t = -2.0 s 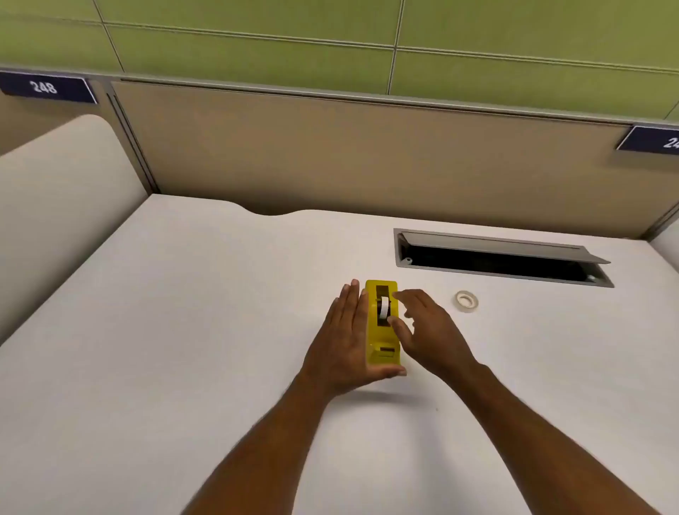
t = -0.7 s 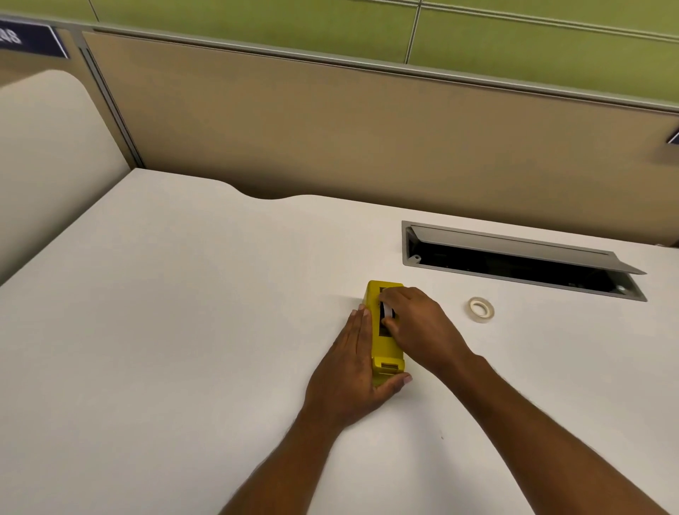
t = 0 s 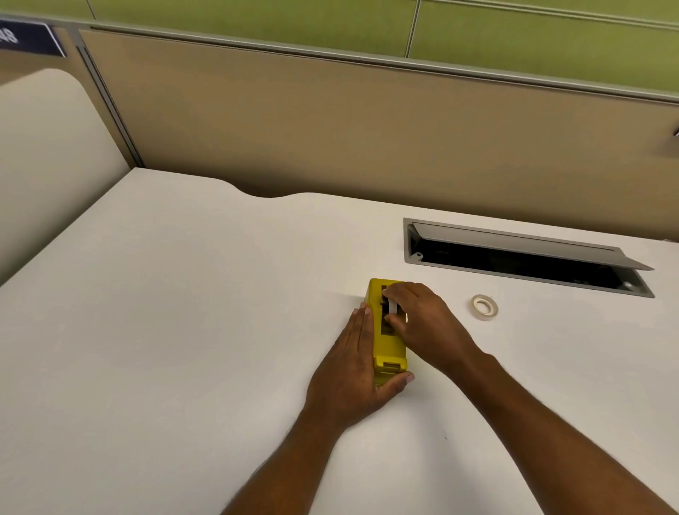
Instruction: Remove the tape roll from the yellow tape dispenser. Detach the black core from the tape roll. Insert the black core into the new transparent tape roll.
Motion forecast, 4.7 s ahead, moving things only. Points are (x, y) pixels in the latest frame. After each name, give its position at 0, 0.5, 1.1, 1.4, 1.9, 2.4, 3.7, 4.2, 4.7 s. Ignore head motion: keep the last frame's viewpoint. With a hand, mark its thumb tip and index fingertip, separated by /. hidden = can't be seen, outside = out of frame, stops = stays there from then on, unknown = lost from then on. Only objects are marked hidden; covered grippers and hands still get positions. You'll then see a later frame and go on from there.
white tape roll: (392, 307) (390, 298) (457, 258) (514, 217) (574, 171) (559, 161) (523, 306) hidden hidden
black plastic core: (386, 307) (383, 297) (458, 260) (529, 225) (580, 174) (568, 167) (620, 325) (549, 293) (477, 254)
left hand: (412, 376)/(372, 307) (412, 374)/(372, 304) (443, 253)/(445, 239) (494, 212)/(497, 202) (551, 164)/(556, 155) (544, 158)/(567, 150) (525, 312)/(521, 272) (540, 287)/(536, 272) (477, 256)/(474, 239)
right hand: (383, 312)/(384, 288) (380, 306)/(383, 280) (450, 266)/(446, 241) (503, 230)/(499, 188) (577, 179)/(580, 153) (557, 175)/(557, 154) (622, 337)/(624, 318) (556, 301)/(553, 284) (511, 293)/(513, 285)

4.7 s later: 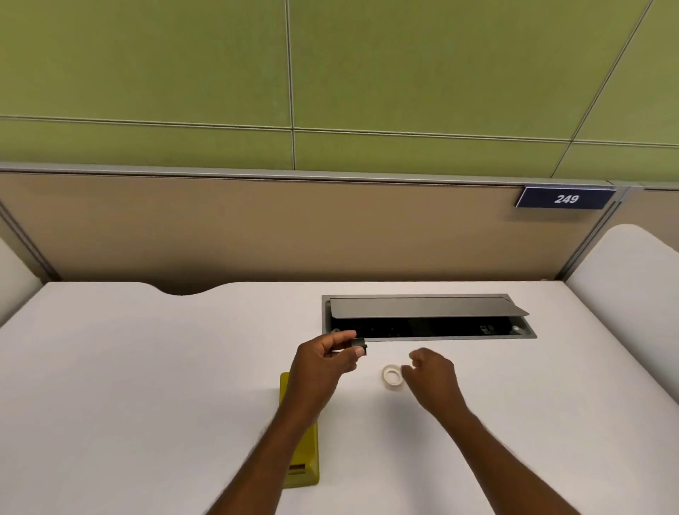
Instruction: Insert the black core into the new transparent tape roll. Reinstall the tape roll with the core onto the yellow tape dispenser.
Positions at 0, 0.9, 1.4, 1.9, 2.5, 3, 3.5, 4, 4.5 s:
black plastic core: (360, 346) (343, 334) (330, 335) (319, 343) (297, 385) (295, 390) (289, 401) (293, 402) (301, 399)
transparent tape roll: (393, 376) (351, 333) (334, 336) (322, 344) (298, 383) (298, 391) (290, 400) stops
left hand: (359, 350)/(356, 332) (338, 337)/(336, 324) (325, 334)/(325, 322) (314, 342)/(318, 326) (309, 451)/(278, 385) (325, 463)/(277, 389) (323, 460)/(278, 391) (322, 460)/(284, 390) (285, 417)/(284, 391)
right hand: (407, 366)/(411, 356) (351, 343)/(354, 316) (334, 338)/(328, 326) (324, 341)/(315, 335) (303, 384)/(295, 375) (301, 397)/(300, 371) (291, 409)/(290, 384) (294, 411)/(293, 388) (293, 413)/(291, 373)

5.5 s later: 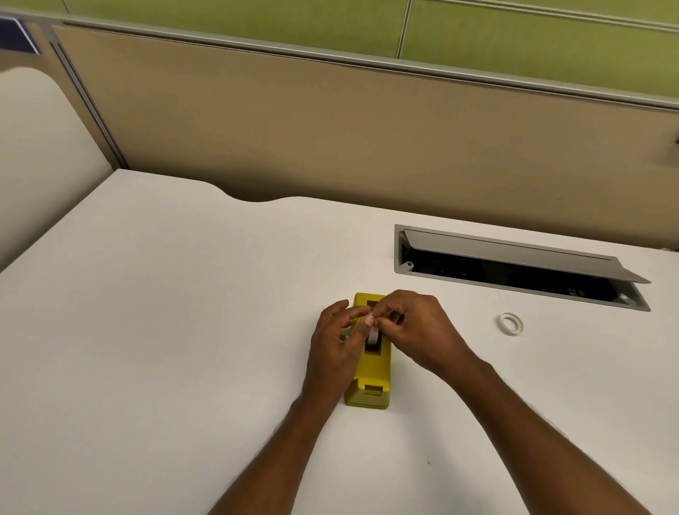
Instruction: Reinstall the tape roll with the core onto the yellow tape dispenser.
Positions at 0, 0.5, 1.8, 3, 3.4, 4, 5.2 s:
left hand: (363, 320)/(365, 307) (370, 324)/(366, 305) (375, 334)/(365, 304) (371, 326)/(367, 301) (379, 334)/(364, 300) stops
right hand: (373, 318)/(371, 319) (375, 319)/(371, 321) (373, 314)/(370, 319) (372, 314)/(369, 318) (372, 310)/(370, 314) (370, 312)/(369, 314) (372, 295)/(374, 299)

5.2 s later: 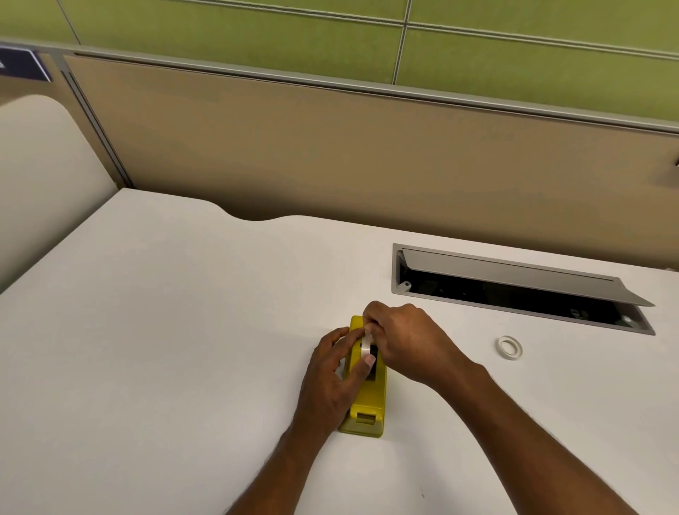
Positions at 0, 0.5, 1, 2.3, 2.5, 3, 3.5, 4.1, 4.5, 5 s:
left hand: (371, 355)/(360, 328) (371, 357)/(363, 329) (372, 360)/(362, 330) (373, 360)/(364, 330) (373, 362)/(361, 327) (371, 358)/(362, 329) (372, 359)/(363, 329) (350, 349)/(359, 328) (356, 350)/(359, 328) (360, 351)/(355, 327)
right hand: (365, 319)/(368, 323) (371, 315)/(373, 318) (371, 310)/(373, 314) (377, 306)/(373, 306) (372, 307)/(369, 307) (377, 302)/(374, 302) (380, 308)/(373, 302) (374, 372)/(373, 368) (370, 414)/(376, 410) (363, 421)/(372, 413)

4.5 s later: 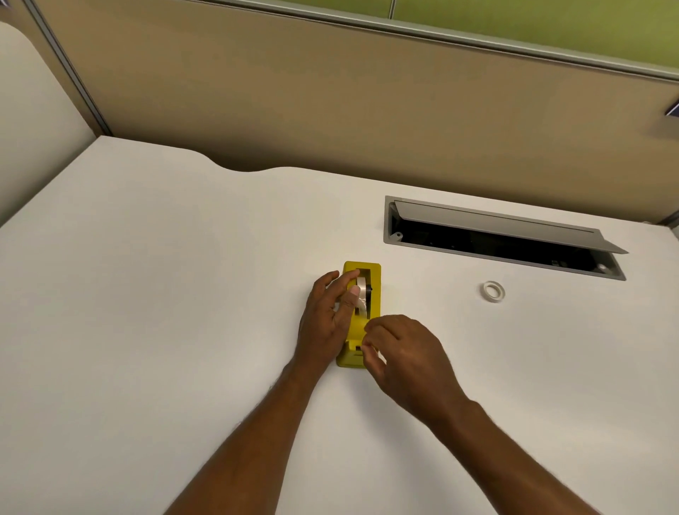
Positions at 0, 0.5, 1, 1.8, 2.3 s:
right hand: (364, 345)/(370, 342) (358, 351)/(366, 345) (359, 358)/(367, 350) (355, 376)/(371, 383) (352, 380)/(371, 386)

